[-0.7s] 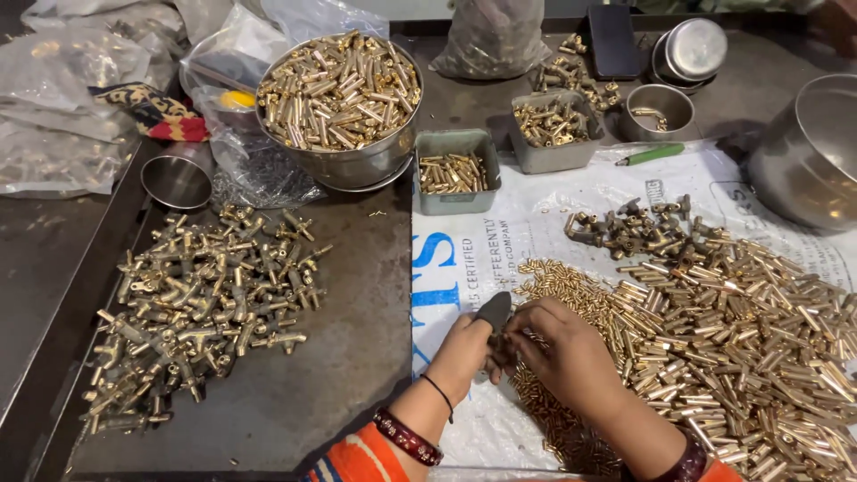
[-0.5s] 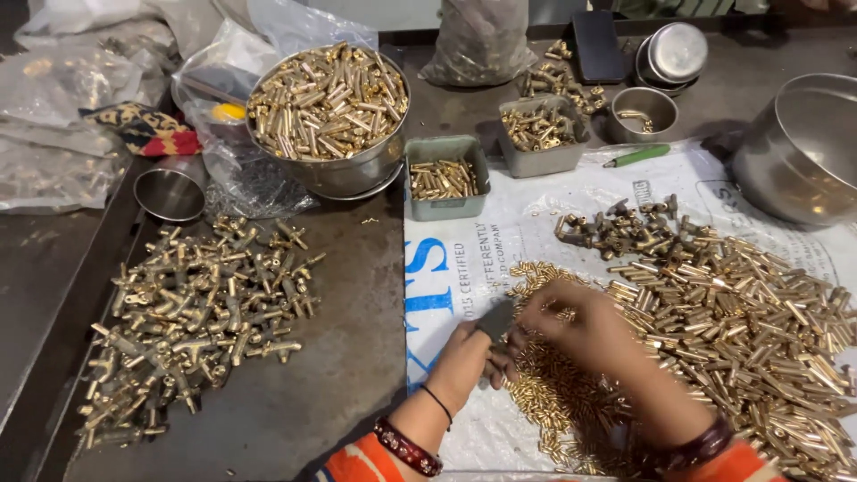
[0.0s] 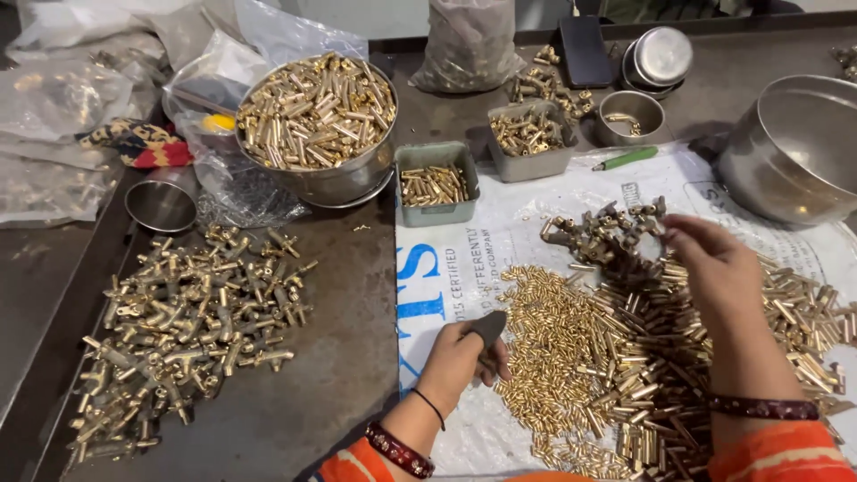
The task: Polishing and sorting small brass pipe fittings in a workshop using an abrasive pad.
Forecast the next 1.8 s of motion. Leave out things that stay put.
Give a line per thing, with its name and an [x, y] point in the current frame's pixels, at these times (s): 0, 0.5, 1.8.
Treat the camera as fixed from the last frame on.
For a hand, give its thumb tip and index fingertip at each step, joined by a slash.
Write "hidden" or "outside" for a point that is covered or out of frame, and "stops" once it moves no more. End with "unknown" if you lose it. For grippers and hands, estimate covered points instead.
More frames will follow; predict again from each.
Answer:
dark gray abrasive pad: [486, 328] [474, 326] [495, 345]
bunch of dark brass fittings: [607, 236] [563, 229] [539, 237]
small brass pipe fitting: [490, 360] [485, 348] [487, 327]
left hand: [493, 322]/[501, 351] [480, 319]/[500, 334] [502, 340]/[506, 329]
right hand: [668, 236]/[659, 222] [593, 219]/[603, 212] [576, 327]/[568, 308]

